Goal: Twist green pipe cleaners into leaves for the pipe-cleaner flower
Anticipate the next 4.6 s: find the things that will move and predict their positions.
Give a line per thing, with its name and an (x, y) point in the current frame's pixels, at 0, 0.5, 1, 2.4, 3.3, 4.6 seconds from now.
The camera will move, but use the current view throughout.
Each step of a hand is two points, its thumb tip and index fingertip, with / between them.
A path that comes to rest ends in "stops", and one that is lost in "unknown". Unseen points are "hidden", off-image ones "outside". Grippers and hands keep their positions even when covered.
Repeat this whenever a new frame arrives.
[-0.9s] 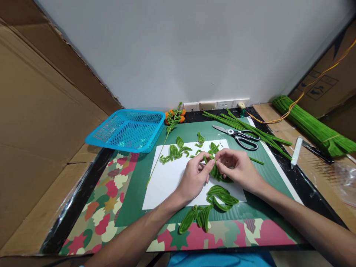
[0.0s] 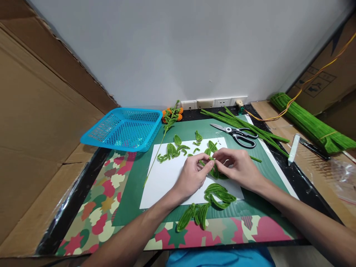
green pipe-cleaner leaf: (214, 168) (212, 165) (211, 165) (208, 155) (212, 161) (204, 161)
left hand: (217, 162)/(215, 167) (218, 162)/(216, 162) (216, 159)/(211, 160) (212, 155)/(206, 146) (213, 158)/(210, 163) (216, 163)/(211, 165)
right hand: (214, 162)/(212, 163) (216, 162)/(216, 161) (212, 159)/(210, 158) (214, 155)/(212, 149) (219, 154)/(218, 156) (216, 165)/(213, 166)

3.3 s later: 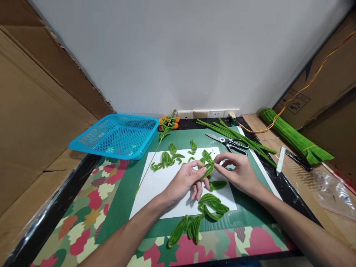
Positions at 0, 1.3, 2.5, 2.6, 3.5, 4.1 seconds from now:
green pipe-cleaner leaf: (208, 171) (200, 171) stops
left hand: (210, 168)/(206, 173) (212, 173)/(207, 175) (212, 173)/(210, 175) (213, 174)/(211, 176) (209, 169)/(206, 173) (210, 169)/(206, 172)
right hand: (215, 164)/(214, 166) (212, 175)/(209, 176) (216, 170)/(213, 169) (218, 166)/(211, 163) (214, 171)/(210, 170) (215, 173)/(212, 176)

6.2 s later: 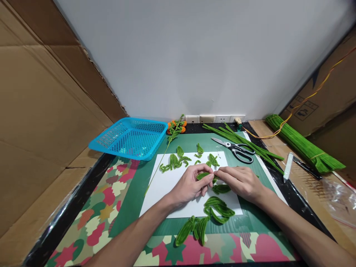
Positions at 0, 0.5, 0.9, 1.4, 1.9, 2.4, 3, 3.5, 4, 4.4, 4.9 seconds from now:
left hand: (218, 175)/(214, 178) (217, 178)/(214, 179) (220, 178)/(214, 179) (220, 178)/(213, 180) (215, 176)/(213, 180) (214, 176)/(212, 181) (210, 181)/(213, 185) (220, 174)/(217, 181) (214, 180)/(216, 182) (213, 176)/(213, 179) (214, 179)/(215, 181)
right hand: (224, 177)/(215, 174) (222, 177)/(214, 176) (221, 179)/(216, 183) (220, 181)/(219, 184) (216, 176)/(220, 184) (215, 173)/(224, 183) (212, 174)/(218, 184) (223, 178)/(219, 182) (219, 177)/(222, 188) (216, 175)/(219, 183) (218, 175)/(224, 185)

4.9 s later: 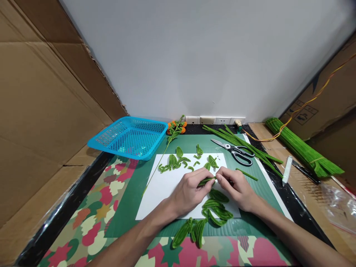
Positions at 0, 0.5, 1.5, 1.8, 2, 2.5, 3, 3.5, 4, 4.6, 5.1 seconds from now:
green pipe-cleaner leaf: (205, 182) (209, 180) (204, 183) (210, 179) (209, 180) (217, 174) (218, 175) (218, 176) (217, 173) (214, 167) (210, 171)
left hand: (213, 181)/(214, 182) (210, 186)/(211, 188) (215, 180)/(214, 184) (213, 184)/(215, 191) (212, 182)/(214, 187) (218, 176)/(217, 181) (222, 180)/(214, 187) (224, 182)/(215, 191) (223, 178)/(213, 185) (215, 173)/(210, 182) (215, 173)/(211, 179)
right hand: (217, 176)/(223, 187) (212, 175)/(220, 187) (215, 177)/(219, 189) (213, 178)/(220, 189) (215, 177)/(217, 187) (225, 166)/(228, 177) (219, 167)/(229, 182) (220, 166)/(226, 182) (220, 165)/(228, 180) (221, 170)/(216, 160) (219, 177)/(217, 176)

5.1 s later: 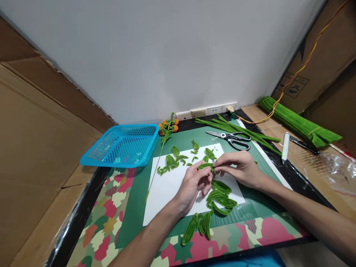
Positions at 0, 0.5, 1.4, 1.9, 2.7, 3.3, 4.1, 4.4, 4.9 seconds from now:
green pipe-cleaner leaf: (206, 166) (207, 168) (215, 165) (212, 163) (217, 167) stops
left hand: (212, 167)/(209, 173) (211, 169)/(208, 175) (210, 165)/(209, 176) (215, 167)/(208, 176) (216, 168)/(211, 180) (217, 169)/(210, 178) (218, 171)/(214, 174) (210, 164)/(214, 173) (216, 166)/(218, 172)
right hand: (216, 170)/(214, 169) (216, 172)/(214, 171) (217, 160)/(217, 154) (210, 160)/(221, 174) (218, 156)/(230, 173) (217, 155)/(227, 172) (216, 153)/(226, 167) stops

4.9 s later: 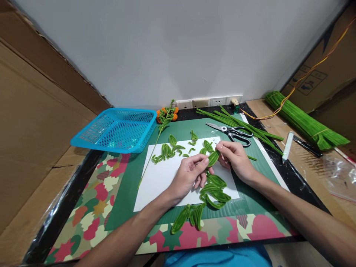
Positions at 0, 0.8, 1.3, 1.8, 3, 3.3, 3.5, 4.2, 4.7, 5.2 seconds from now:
left hand: (212, 160)/(214, 166) (216, 167)/(213, 162) (220, 176)/(217, 170) (220, 176)/(211, 178) (222, 177)/(212, 176) (211, 160)/(214, 171) (215, 165)/(215, 172) (215, 167)/(212, 169) (212, 165)/(210, 164) (212, 164)/(208, 161)
right hand: (216, 144)/(224, 160) (216, 145)/(216, 157) (219, 155)/(215, 156) (221, 154)/(216, 154) (216, 161)/(211, 162) (218, 155)/(214, 156) (219, 154)/(213, 154) (220, 156)/(209, 148) (216, 155)/(216, 156) (212, 158)/(214, 160)

